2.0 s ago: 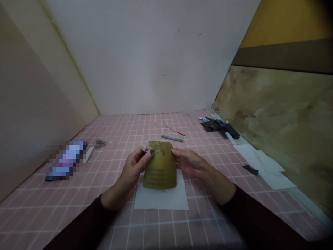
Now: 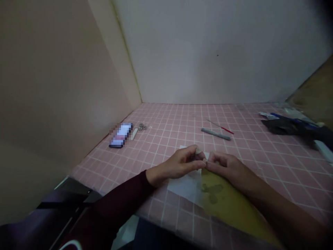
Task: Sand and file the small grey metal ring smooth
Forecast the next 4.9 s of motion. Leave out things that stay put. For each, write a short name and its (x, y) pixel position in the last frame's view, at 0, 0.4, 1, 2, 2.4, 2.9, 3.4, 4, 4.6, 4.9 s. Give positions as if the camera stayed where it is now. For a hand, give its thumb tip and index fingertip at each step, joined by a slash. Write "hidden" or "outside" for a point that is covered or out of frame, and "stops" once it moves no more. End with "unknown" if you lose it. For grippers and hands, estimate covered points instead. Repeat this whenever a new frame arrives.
yellow-backed sandpaper sheet: (229, 205) (225, 204) (237, 198) (238, 209) (233, 202) (232, 204) (231, 200) (231, 204) (234, 198) (231, 200)
left hand: (209, 165)/(203, 163) (209, 166)/(203, 165) (211, 165)/(206, 165) (211, 164)/(207, 169) (212, 164)/(212, 163) (211, 166)/(209, 164) (213, 165)/(212, 162) (211, 166)/(208, 165) stops
right hand: (203, 164)/(211, 169) (203, 165)/(212, 168) (206, 168)/(210, 171) (213, 170)/(213, 172) (209, 167)/(215, 170) (210, 169)/(216, 170) (211, 167)/(215, 168) (211, 170)/(213, 171) (211, 171)/(213, 172) (209, 169)/(212, 170)

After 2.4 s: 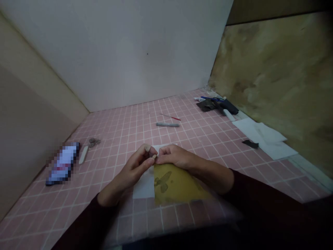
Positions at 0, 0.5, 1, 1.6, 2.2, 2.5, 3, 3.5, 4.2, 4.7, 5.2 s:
yellow-backed sandpaper sheet: (177, 183) (177, 186) (176, 182) (177, 185) (178, 180) (176, 183) (182, 176) (184, 174) (176, 189) (175, 188) (179, 177)
right hand: (155, 162)/(162, 161) (157, 163)/(162, 161) (157, 161)/(162, 160) (158, 163)/(161, 163) (158, 165)/(160, 164) (156, 164)/(160, 163) (156, 165)/(156, 167) (156, 164)/(158, 168) (158, 160)/(162, 159) (157, 161)/(161, 161) (157, 163)/(157, 165)

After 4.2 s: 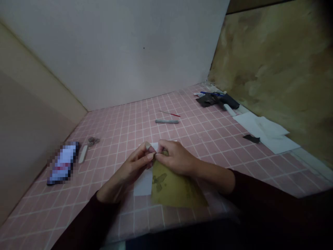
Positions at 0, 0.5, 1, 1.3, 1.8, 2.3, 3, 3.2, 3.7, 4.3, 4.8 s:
yellow-backed sandpaper sheet: (175, 187) (174, 185) (178, 174) (178, 187) (180, 188) (175, 184) (178, 186) (177, 176) (179, 174) (178, 187) (177, 186)
right hand: (157, 158)/(161, 157) (155, 159)/(160, 159) (155, 161)/(156, 163) (159, 158)/(162, 157) (160, 159)/(163, 158) (155, 160)/(160, 160) (157, 160)/(161, 158) (155, 162)/(158, 162) (155, 162)/(158, 163) (158, 159)/(161, 158) (156, 160)/(161, 158)

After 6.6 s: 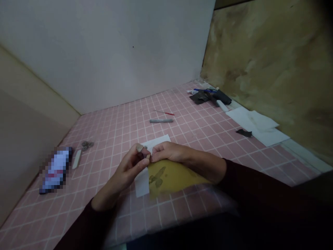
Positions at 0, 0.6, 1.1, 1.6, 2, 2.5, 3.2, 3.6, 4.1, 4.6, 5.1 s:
yellow-backed sandpaper sheet: (173, 178) (173, 187) (175, 184) (176, 183) (178, 183) (174, 188) (173, 184) (171, 187) (172, 184) (171, 186) (169, 186)
right hand: (149, 161)/(155, 160) (151, 159)/(155, 158) (154, 156)/(158, 156) (156, 157)/(158, 155) (155, 159)/(157, 158) (153, 160)/(157, 159) stops

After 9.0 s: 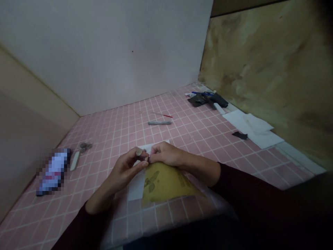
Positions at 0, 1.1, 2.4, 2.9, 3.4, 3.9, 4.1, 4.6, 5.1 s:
small grey metal ring: (147, 159) (147, 158) (139, 164) (141, 164) (143, 160) (144, 158) (147, 160) (136, 155) (132, 157)
yellow-backed sandpaper sheet: (169, 183) (171, 187) (162, 190) (163, 185) (163, 187) (166, 189) (168, 185) (176, 180) (180, 175)
left hand: (147, 163)/(147, 159) (146, 159)/(146, 159) (141, 169)/(141, 165) (143, 169)/(142, 165) (144, 163)/(144, 164) (145, 160)/(145, 165) (147, 163)/(146, 161) (138, 157)/(137, 157) (133, 153)/(132, 156)
right hand: (149, 162)/(153, 161) (152, 159)/(155, 159) (141, 164)/(151, 164) (140, 164)/(151, 163) (145, 163)/(151, 162) (148, 162)/(151, 162) (148, 160)/(153, 160) (148, 159)/(156, 158) (156, 161)/(163, 159)

